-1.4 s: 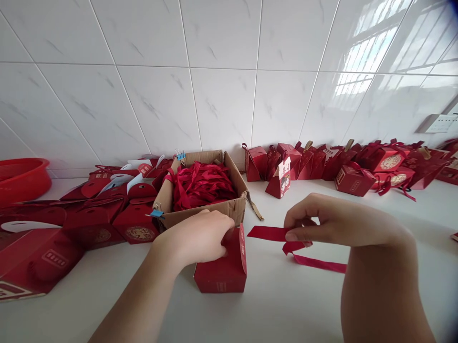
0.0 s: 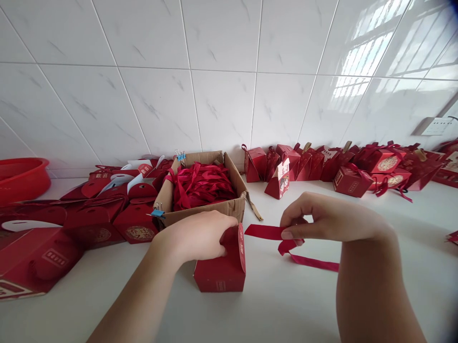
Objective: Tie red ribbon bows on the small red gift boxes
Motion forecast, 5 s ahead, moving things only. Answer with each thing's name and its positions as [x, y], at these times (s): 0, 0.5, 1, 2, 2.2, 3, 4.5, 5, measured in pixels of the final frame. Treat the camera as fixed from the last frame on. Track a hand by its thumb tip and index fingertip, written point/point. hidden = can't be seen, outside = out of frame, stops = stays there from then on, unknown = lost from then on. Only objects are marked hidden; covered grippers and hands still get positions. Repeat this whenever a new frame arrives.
red satin ribbon: [289, 252] [288, 252] [287, 253] [284, 249] [286, 248] [280, 261] [276, 262] [270, 261]
left hand: [222, 250]/[226, 249] [222, 248]/[227, 248] [221, 249]/[225, 248] [256, 213]/[239, 231] [261, 221]/[240, 238] [260, 227]/[243, 241] [242, 239]/[245, 246] [237, 235]/[232, 246]
right hand: [285, 238]/[288, 248] [281, 242]/[285, 251] [279, 242]/[284, 250] [285, 231]/[283, 237] [284, 229]/[280, 233] [267, 241]/[266, 244] [257, 236]/[270, 250] [248, 237]/[259, 247]

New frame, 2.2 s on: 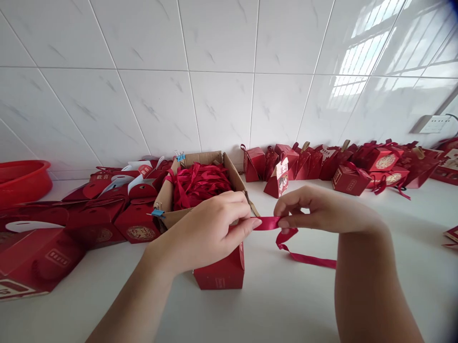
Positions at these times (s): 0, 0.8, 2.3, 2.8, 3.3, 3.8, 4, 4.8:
red satin ribbon: [282, 245] [277, 257] [273, 259] [267, 258] [249, 245] [245, 254] [243, 258] [249, 282]
left hand: [258, 219]/[237, 236] [257, 224]/[240, 238] [240, 237]/[243, 244] [235, 233]/[230, 244] [228, 193]/[232, 208] [195, 195]/[210, 209] [190, 224]/[188, 228] [192, 249]/[187, 246]
right hand: [281, 226]/[277, 231] [264, 238]/[263, 241] [254, 234]/[268, 247] [246, 235]/[257, 245] [237, 199]/[238, 220] [245, 210]/[248, 229] [273, 203]/[269, 228] [215, 234]/[221, 250]

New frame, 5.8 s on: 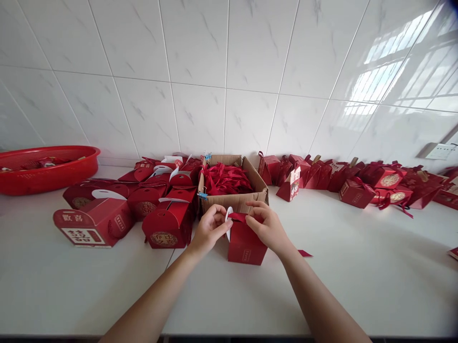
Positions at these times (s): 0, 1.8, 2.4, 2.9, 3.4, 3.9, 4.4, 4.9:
red satin ribbon: [240, 218] [264, 220] [265, 221] [266, 220] [264, 219] [266, 220] [261, 218] [259, 218]
left hand: [236, 220]/[227, 217] [226, 237]/[223, 228] [224, 242]/[221, 233] [225, 241]/[221, 233] [224, 240]/[221, 232] [225, 237]/[224, 235] [225, 231]/[226, 225] [235, 207]/[234, 212]
right hand: [247, 217]/[250, 227] [294, 219]/[292, 217] unknown

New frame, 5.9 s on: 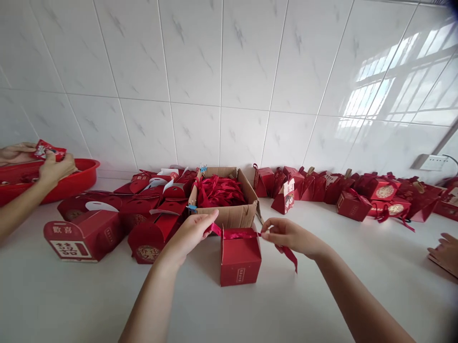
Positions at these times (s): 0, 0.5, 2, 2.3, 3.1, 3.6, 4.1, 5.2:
red satin ribbon: [243, 233] [241, 233] [239, 232] [238, 231] [241, 228] [242, 223] [236, 224] [238, 223]
left hand: [220, 211]/[202, 229] [215, 229]/[198, 243] [177, 220]/[184, 220] [159, 222]/[169, 219] [193, 191]/[199, 188] [225, 181]/[233, 182] [228, 175]/[222, 168] [236, 171]/[234, 173]
right hand: [264, 235]/[266, 237] [263, 226]/[280, 235] [290, 225]/[308, 231] [291, 216]/[312, 224] [292, 187]/[293, 199] [298, 182]/[285, 190] [270, 180]/[278, 160] [270, 176]/[270, 178]

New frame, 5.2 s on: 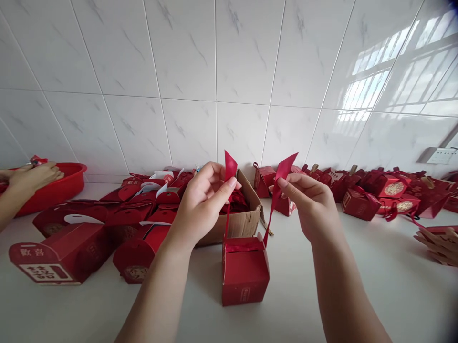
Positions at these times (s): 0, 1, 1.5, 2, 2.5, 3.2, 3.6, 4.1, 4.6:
red satin ribbon: [244, 246] [251, 248] [249, 257] [248, 257] [248, 259] [252, 264] [252, 266] [251, 257] [250, 259]
left hand: [238, 179]/[235, 181] [241, 178]/[233, 179] [245, 186]/[238, 185] [243, 186]/[236, 187] [243, 189]/[239, 187] [264, 194]/[252, 194] [269, 198]/[261, 197] [266, 204]/[263, 205] [246, 199]/[250, 213]
right hand: [280, 182]/[280, 185] [288, 180]/[288, 185] [286, 184]/[289, 190] [285, 186]/[288, 192] [287, 186]/[291, 190] [268, 192]/[265, 191] [273, 196]/[258, 199] [271, 202]/[265, 211] [268, 220]/[260, 224]

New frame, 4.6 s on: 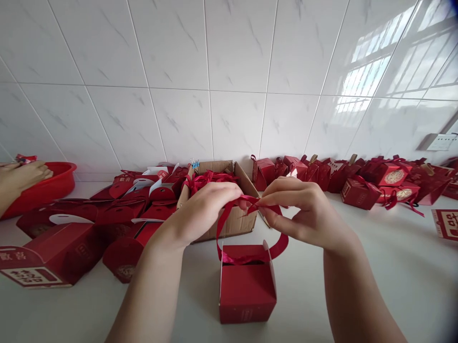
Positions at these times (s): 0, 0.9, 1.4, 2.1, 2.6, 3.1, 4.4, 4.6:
small red gift box: [247, 286] [247, 286] [247, 286] [247, 286] [246, 292] [246, 292] outside outside
red satin ribbon: [246, 256] [248, 256] [244, 226] [243, 252] [244, 253] [244, 253] [241, 308] [253, 324]
left hand: [240, 192]/[246, 207] [248, 197]/[245, 193] [225, 196]/[224, 193] [167, 260]/[172, 267] [173, 290]/[179, 298] [183, 293]/[191, 299] [174, 210]/[171, 202] [236, 193]/[219, 173]
right hand: [266, 213]/[256, 218] [258, 201]/[247, 202] [270, 195]/[264, 199] [302, 240]/[301, 252] [304, 267]/[308, 279] [307, 276]/[314, 288] [352, 185]/[347, 194] [299, 158]/[289, 170]

